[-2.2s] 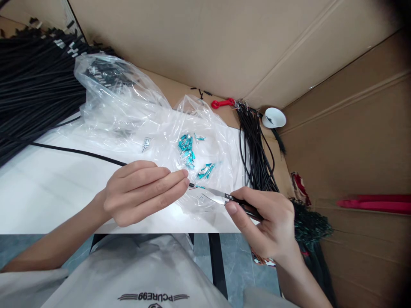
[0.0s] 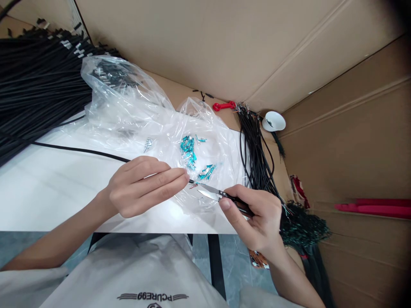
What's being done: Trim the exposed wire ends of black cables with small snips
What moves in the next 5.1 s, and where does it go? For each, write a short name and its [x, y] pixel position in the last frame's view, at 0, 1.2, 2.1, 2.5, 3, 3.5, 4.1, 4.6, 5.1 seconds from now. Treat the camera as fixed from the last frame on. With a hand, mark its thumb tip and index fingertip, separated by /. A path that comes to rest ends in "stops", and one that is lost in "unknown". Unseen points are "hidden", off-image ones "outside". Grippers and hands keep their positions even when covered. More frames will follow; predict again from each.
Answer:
small black snips: [226, 198] [226, 196] [240, 169] [237, 167] [249, 160] [240, 168] [240, 165] [247, 161] [217, 161]
black cable: [93, 152] [96, 152] [98, 155] [95, 148] [82, 152] [86, 155] [90, 151] [91, 152] [86, 150]
left hand: [164, 177]/[185, 172] [173, 175]/[187, 177] [187, 171]/[192, 174] [195, 168]/[195, 169] [212, 165]/[214, 166] [209, 167]/[214, 174] [209, 168]/[212, 174] [210, 168]/[213, 176] [217, 182]/[215, 183]
right hand: [221, 199]/[224, 208] [223, 197]/[225, 207] [213, 174]/[214, 171] [214, 166]/[214, 174] [219, 163]/[215, 165] [214, 165]/[214, 165] [212, 165]/[211, 165] [227, 160]/[216, 160] [205, 163]/[193, 175]

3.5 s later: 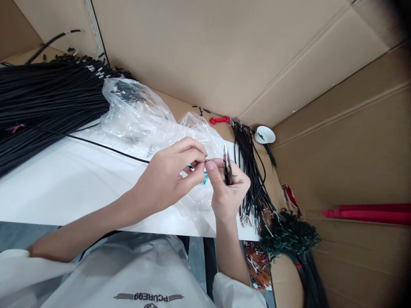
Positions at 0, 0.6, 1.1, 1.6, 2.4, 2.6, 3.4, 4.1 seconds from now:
small black snips: [227, 166] [228, 164] [233, 161] [210, 161] [189, 128] [190, 131] [180, 150] [185, 151]
black cable: [112, 150] [114, 148] [114, 149] [113, 146] [174, 131] [160, 142] [144, 155] [140, 158]
left hand: [203, 164]/[207, 170] [203, 166]/[205, 171] [204, 166]/[206, 172] [207, 173]/[207, 176] [172, 130]/[187, 102] [173, 103]/[167, 120] [150, 137]/[141, 161] [154, 147]/[171, 137]
right hand: [207, 163]/[207, 165] [206, 163]/[205, 165] [217, 160]/[210, 161] [200, 162]/[190, 173] [181, 125]/[165, 155] [182, 125]/[159, 151] [167, 141]/[150, 161] [177, 144]/[159, 165]

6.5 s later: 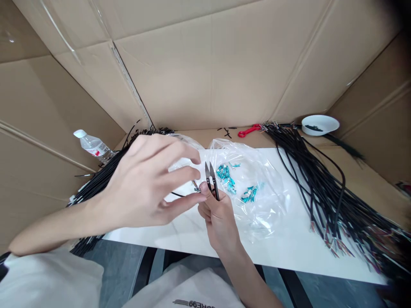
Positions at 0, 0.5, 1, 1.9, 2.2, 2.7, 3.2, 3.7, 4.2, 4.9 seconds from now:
small black snips: [212, 181] [209, 183] [212, 185] [211, 191] [213, 190] [217, 186] [217, 185] [207, 193] [208, 187] [206, 189]
black cable: [179, 195] [157, 188] [191, 193] [166, 193] [148, 187] [192, 196] [181, 194] [177, 191] [183, 195] [182, 197]
right hand: [202, 181]/[206, 203] [198, 180]/[201, 204] [199, 183]/[202, 203] [197, 189]/[202, 208] [199, 188]/[203, 209] [201, 182]/[200, 195] [203, 183]/[205, 202] [190, 189]/[191, 202] [191, 188]/[192, 201] [190, 191]/[189, 204]

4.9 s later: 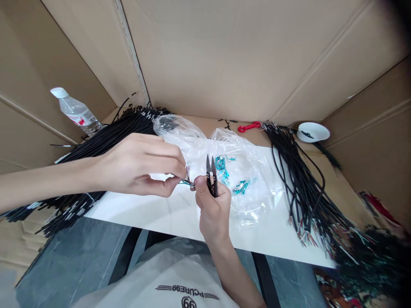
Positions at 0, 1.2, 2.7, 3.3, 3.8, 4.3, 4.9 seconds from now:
small black snips: [211, 176] [220, 179] [221, 180] [222, 178] [225, 181] [220, 180] [231, 176]
black cable: [186, 181] [176, 178] [162, 168] [171, 175] [145, 161] [195, 191] [140, 162]
left hand: [177, 174]/[182, 181] [180, 196]/[198, 188] [193, 195]/[180, 205] [190, 186]/[189, 194] [188, 182]/[183, 194] unknown
right hand: [195, 176]/[190, 190] [203, 177]/[196, 189] [195, 185]/[197, 193] [197, 184]/[198, 191] [199, 188]/[200, 193] [200, 189]/[200, 199] [210, 178]/[211, 192]

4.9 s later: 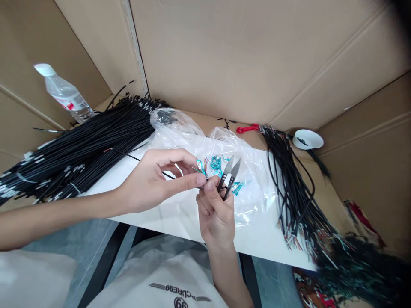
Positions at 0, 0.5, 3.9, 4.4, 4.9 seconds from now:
small black snips: [229, 178] [227, 177] hidden hidden [400, 139]

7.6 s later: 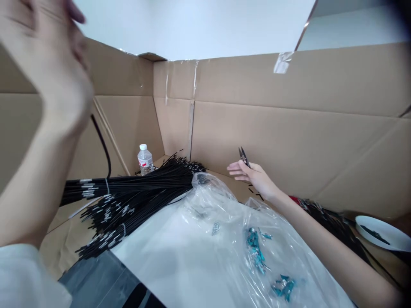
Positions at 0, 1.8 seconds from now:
small black snips: [245, 159] [155, 150]
right hand: [238, 162]/[230, 170] [152, 150]/[150, 155]

